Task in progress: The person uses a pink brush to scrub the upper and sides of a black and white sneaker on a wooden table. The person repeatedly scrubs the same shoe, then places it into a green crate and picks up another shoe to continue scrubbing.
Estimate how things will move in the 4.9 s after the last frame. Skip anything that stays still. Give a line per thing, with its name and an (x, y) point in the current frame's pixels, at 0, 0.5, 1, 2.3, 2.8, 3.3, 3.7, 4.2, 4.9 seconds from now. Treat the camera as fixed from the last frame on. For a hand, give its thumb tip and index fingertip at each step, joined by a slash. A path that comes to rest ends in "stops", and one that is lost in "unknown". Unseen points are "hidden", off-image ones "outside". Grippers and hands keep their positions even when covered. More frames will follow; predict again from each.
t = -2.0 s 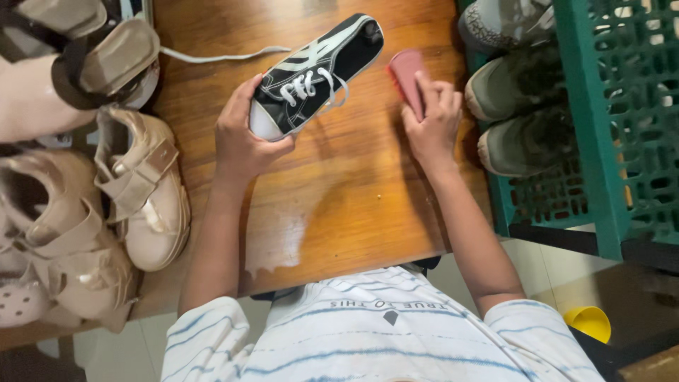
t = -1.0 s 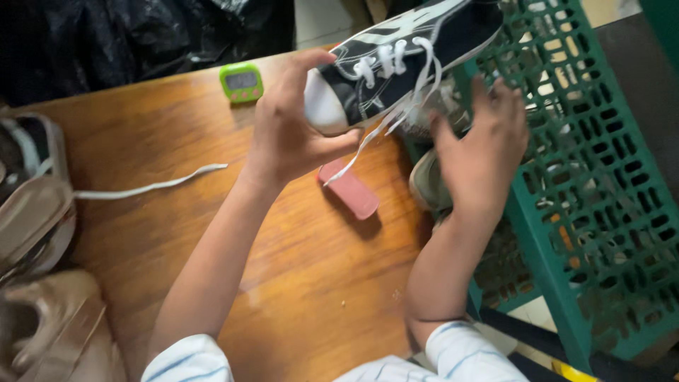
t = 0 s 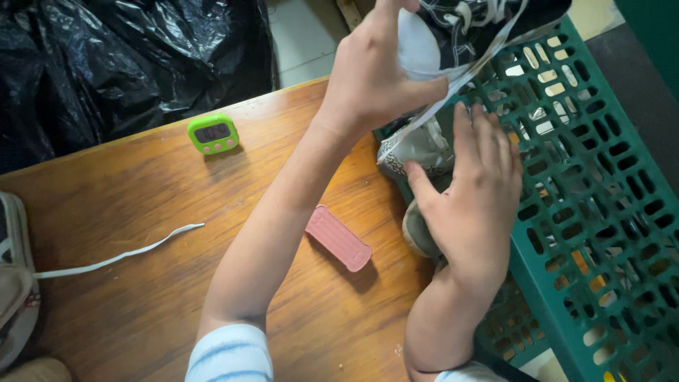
black and white sneaker: (472, 27) (474, 17) hidden (459, 17) (429, 47) hidden hidden hidden hidden
pink scrub brush: (338, 238) (338, 238) (338, 238) (338, 238) (338, 238) (292, 232) outside outside outside
left hand: (437, 76)/outside (453, 48)/outside unknown
right hand: (409, 163)/(461, 104) (409, 162)/(461, 103) (405, 165)/(459, 105) (399, 173)/(455, 116) (266, 243)/(292, 172) (277, 260)/(281, 210) outside/(106, 368) outside outside

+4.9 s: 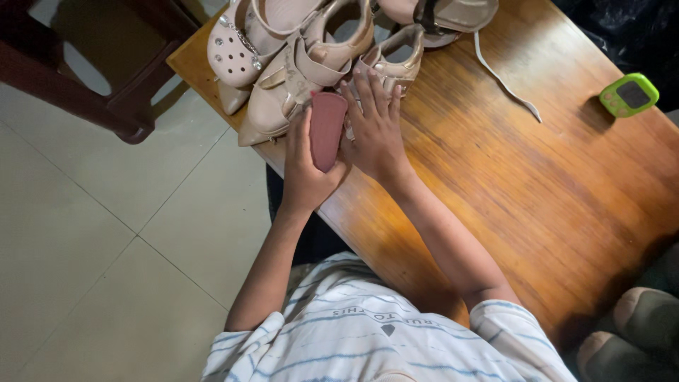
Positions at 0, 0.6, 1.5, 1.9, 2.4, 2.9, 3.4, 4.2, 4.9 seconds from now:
pink scrub brush: (327, 129) (312, 134) (375, 113) (402, 107) (445, 86) (458, 57) stops
left hand: (342, 155)/(310, 107) (327, 160)/(288, 110) (378, 143)/(358, 86) (399, 138)/(390, 78) (441, 119)/(445, 49) (453, 77)/(467, 9) (457, 74)/(470, 7) (461, 70)/(468, 2) (461, 73)/(464, 5)
right hand: (347, 136)/(347, 84) (336, 127)/(331, 84) (384, 128)/(394, 81) (409, 126)/(416, 76) (439, 107)/(458, 62) (445, 80)/(475, 36) (449, 71)/(481, 35) (459, 67)/(475, 38) (459, 51)/(470, 31)

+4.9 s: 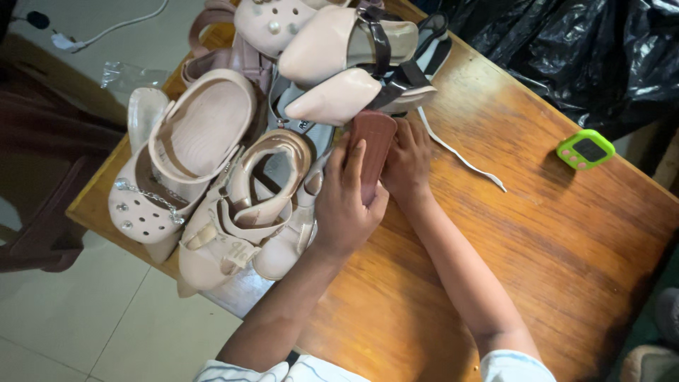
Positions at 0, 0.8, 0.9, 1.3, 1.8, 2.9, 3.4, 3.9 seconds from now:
pink scrub brush: (370, 154) (372, 162) (372, 162) (381, 171) (413, 185) (406, 183) (424, 206) (477, 242)
black and white sneaker: (422, 70) (442, 154) (456, 169) (434, 193) (442, 177) (436, 192) (448, 218) (493, 267)
left hand: (378, 184)/(358, 139) (379, 191)/(362, 148) (379, 191)/(363, 149) (381, 205)/(379, 163) (421, 212)/(422, 177) (414, 212)/(414, 175) (419, 229)/(424, 191) (468, 265)/(484, 227)
right hand: (373, 144)/(377, 124) (436, 187)/(442, 176) (445, 202)/(460, 200) (385, 247)/(393, 207) (426, 197)/(452, 151) (419, 199)/(451, 162) (422, 226)/(467, 192) (481, 287)/(521, 255)

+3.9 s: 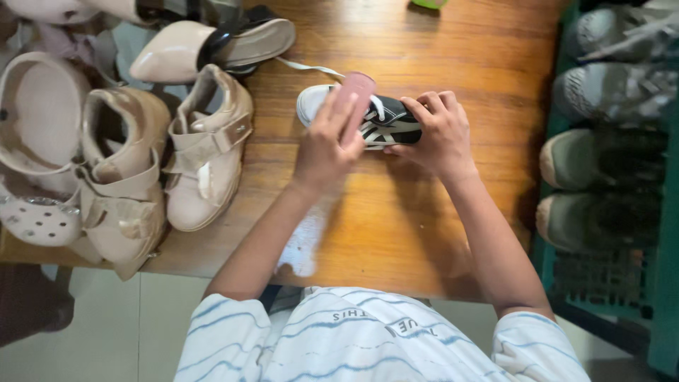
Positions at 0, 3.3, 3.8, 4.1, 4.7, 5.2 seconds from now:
pink scrub brush: (352, 107) (359, 105) (337, 101) (347, 111) stops
black and white sneaker: (371, 120) (383, 132) (383, 132) (372, 130) (366, 123) (367, 120)
left hand: (357, 132)/(351, 89) (367, 135)/(364, 94) (354, 129)/(345, 89) (354, 134)/(350, 96) stops

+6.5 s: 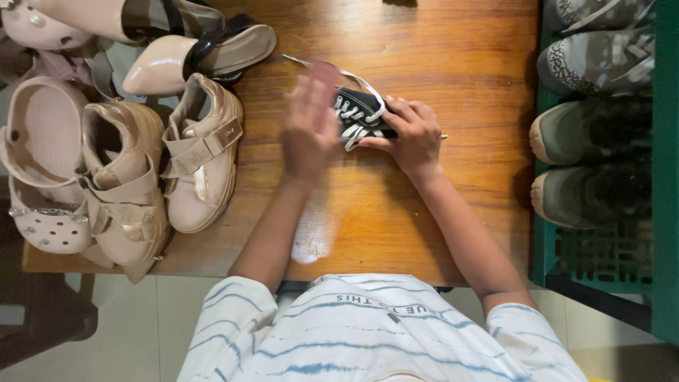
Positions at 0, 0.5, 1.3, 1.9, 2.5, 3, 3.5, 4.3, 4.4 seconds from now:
pink scrub brush: (319, 94) (351, 108) (351, 113) (298, 94) (348, 115) (317, 102) (295, 94) (307, 94) (301, 93)
left hand: (336, 112)/(324, 82) (345, 123)/(337, 90) (346, 125)/(338, 92) (322, 115)/(310, 86) (345, 128)/(337, 94) (332, 121)/(323, 91) (321, 115)/(309, 85) (322, 116)/(310, 89) (321, 112)/(310, 83)
right hand: (363, 140)/(386, 111) (384, 123)/(391, 101) (374, 143)/(381, 97) (369, 141)/(380, 95) stops

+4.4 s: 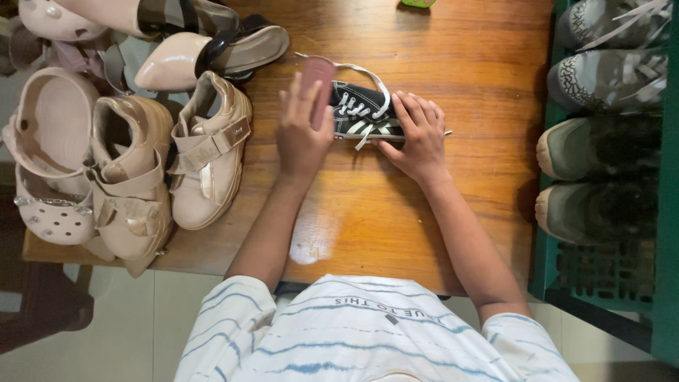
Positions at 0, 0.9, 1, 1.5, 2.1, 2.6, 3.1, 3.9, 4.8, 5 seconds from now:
pink scrub brush: (316, 91) (358, 112) (359, 112) (336, 101) (333, 99) (357, 109) (361, 114) (365, 116) (378, 132) (374, 133)
left hand: (335, 111)/(325, 82) (350, 129)/(350, 92) (354, 134)/(354, 95) (344, 123)/(337, 86) (344, 120)/(336, 90) (354, 129)/(354, 100) (359, 134)/(355, 102) (365, 137)/(360, 105) (381, 162)/(380, 107) (351, 162)/(337, 90)
right hand: (378, 142)/(395, 95) (379, 143)/(396, 96) (379, 143)/(396, 96) (378, 143)/(396, 96) (378, 143)/(395, 96) (379, 144)/(395, 98) (380, 145)/(395, 98) (378, 143)/(398, 99) (376, 160)/(400, 103) (380, 148)/(399, 115)

